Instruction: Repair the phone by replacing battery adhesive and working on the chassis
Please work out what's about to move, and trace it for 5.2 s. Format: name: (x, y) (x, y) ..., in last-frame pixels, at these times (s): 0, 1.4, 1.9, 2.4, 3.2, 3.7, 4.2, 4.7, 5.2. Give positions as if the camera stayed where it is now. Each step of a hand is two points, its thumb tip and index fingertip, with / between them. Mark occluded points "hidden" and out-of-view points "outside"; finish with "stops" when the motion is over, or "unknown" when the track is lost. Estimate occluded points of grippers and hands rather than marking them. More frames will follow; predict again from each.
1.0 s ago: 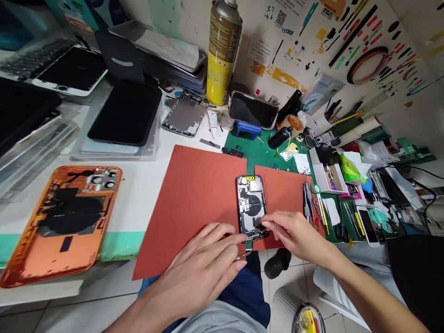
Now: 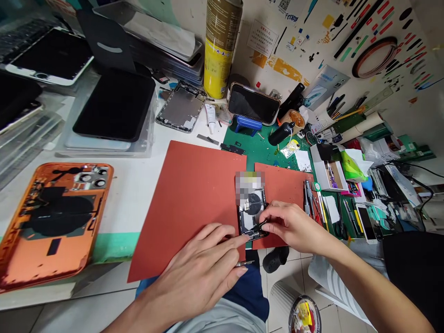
small black phone component: (259, 227) (261, 212) (301, 186) (294, 184) stops
silver screwdriver with red cap: (243, 264) (244, 266) (240, 263) (239, 262) (214, 275) (306, 278) (306, 253) (291, 251) (285, 249)
left hand: (244, 264)/(240, 262) (245, 263)/(237, 267) (237, 264)/(236, 265) (236, 264)/(240, 261) (207, 275)/(230, 281) (258, 288)/(270, 264) (236, 248)/(239, 250) (230, 249)/(247, 248) (239, 251)/(249, 243)
right hand: (263, 225)/(258, 227) (266, 204)/(266, 207) (303, 182)/(304, 188) (294, 179)/(298, 185) (258, 313)/(246, 267) (329, 266)/(314, 272) (304, 251)/(319, 241) (282, 253)/(297, 239) (277, 247)/(287, 235)

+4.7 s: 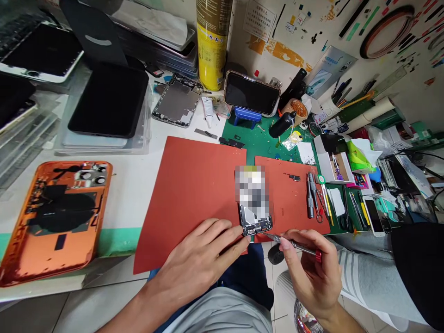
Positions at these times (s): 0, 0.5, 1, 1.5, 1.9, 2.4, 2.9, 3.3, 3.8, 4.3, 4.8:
silver screwdriver with red cap: (293, 244) (286, 243) (278, 241) (269, 239) (270, 239) (278, 239) (277, 235) (277, 236) (296, 229) (302, 236) (322, 247)
left hand: (231, 243)/(248, 242) (240, 245)/(251, 237) (234, 247)/(248, 241) (237, 248)/(245, 243) (236, 245)/(246, 240) (235, 246)/(246, 241) (238, 246)/(249, 237) (239, 247)/(248, 239) (239, 248)/(249, 242) (272, 237)/(275, 244) (283, 192)/(280, 201)
right hand: (284, 247)/(299, 233) (279, 241)/(288, 229) (275, 242)/(270, 236) (271, 243)/(267, 246) (271, 246)/(266, 249) (277, 242)/(272, 243) (276, 239)/(275, 237) (273, 241)/(273, 238) (295, 225)/(307, 222) (310, 230)/(312, 227) (325, 244)/(329, 243)

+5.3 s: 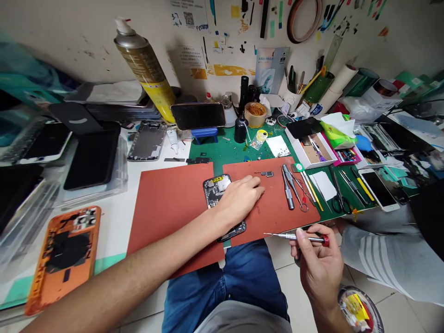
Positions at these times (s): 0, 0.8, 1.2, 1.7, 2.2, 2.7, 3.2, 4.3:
opened phone chassis: (221, 199) (221, 199) (221, 199) (224, 207) stops
silver screwdriver with red cap: (298, 237) (298, 239) (296, 240) (249, 246) (236, 243) (219, 248) stops
left hand: (257, 192)/(259, 196) (258, 196)/(263, 194) (235, 193)/(243, 193) (217, 256)/(226, 232) (218, 254)/(223, 231) (215, 250)/(223, 234) (214, 250)/(223, 234) (209, 248)/(224, 234)
right hand: (297, 233)/(307, 231) (296, 235)/(308, 231) (293, 237)/(305, 234) (249, 250)/(246, 244) (236, 244)/(232, 242) (219, 250)/(211, 255) (219, 250)/(211, 259) (221, 250)/(210, 252)

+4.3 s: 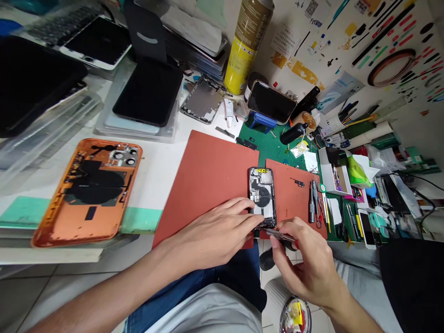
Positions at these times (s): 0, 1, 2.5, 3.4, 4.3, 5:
silver screwdriver with red cap: (282, 237) (302, 232) (319, 245) (319, 247) (290, 256) (290, 239)
left hand: (246, 232)/(262, 224) (252, 237)/(265, 223) (291, 195)/(286, 197) (291, 198)/(289, 198) (251, 251)/(253, 253) (248, 243)/(254, 234)
right hand: (277, 240)/(276, 240) (302, 228)/(310, 228) (326, 240)/(323, 242) (326, 245)/(324, 245) (289, 251)/(292, 252) (286, 240)/(290, 241)

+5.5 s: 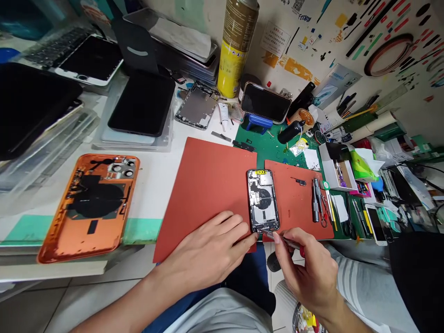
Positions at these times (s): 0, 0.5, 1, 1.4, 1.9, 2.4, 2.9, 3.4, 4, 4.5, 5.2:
silver screwdriver with red cap: (286, 241) (279, 236) (271, 232) (272, 232) (271, 231) (276, 233) (283, 235) (299, 230) (318, 238) (323, 249) (318, 248)
left hand: (250, 247)/(255, 238) (248, 247)/(249, 241) (244, 243)/(245, 245) (244, 244)/(245, 246) (246, 245)/(249, 243) (246, 245)/(248, 243) (246, 246)/(248, 242) (251, 240)/(259, 233) (291, 206)/(287, 211) (292, 192)/(286, 198) (294, 188)/(288, 197)
right hand: (279, 236)/(280, 241) (272, 234)/(271, 242) (270, 237)/(271, 245) (273, 239)/(270, 243) (273, 238)/(270, 243) (272, 240)/(269, 237) (274, 238)/(272, 233) (304, 223)/(307, 225) (326, 233)/(324, 234) (329, 245)/(328, 245) (326, 244)/(324, 245)

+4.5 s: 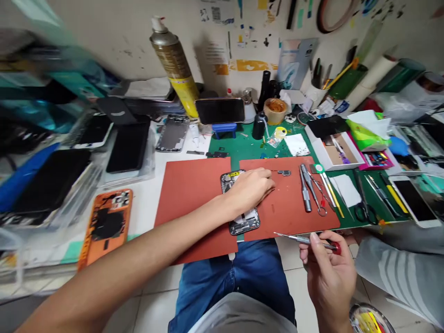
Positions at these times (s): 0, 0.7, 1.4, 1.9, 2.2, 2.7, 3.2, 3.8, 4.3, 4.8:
silver screwdriver with red cap: (310, 241) (302, 241) (304, 241) (306, 245) (298, 244) (256, 245) (245, 242) (229, 241) stops
left hand: (270, 186)/(269, 194) (271, 182)/(269, 192) (265, 183)/(273, 188) (243, 178)/(262, 174) (218, 229)/(219, 231) (219, 242)/(229, 238) (204, 241)/(232, 233) stops
right hand: (312, 236)/(319, 236) (308, 236)/(314, 237) (310, 236)/(317, 237) (311, 240)/(316, 241) (294, 241)/(306, 239) (257, 245)/(251, 242) (245, 240)/(242, 242) (235, 248)/(222, 250) (233, 246)/(222, 248) (233, 246)/(223, 244)

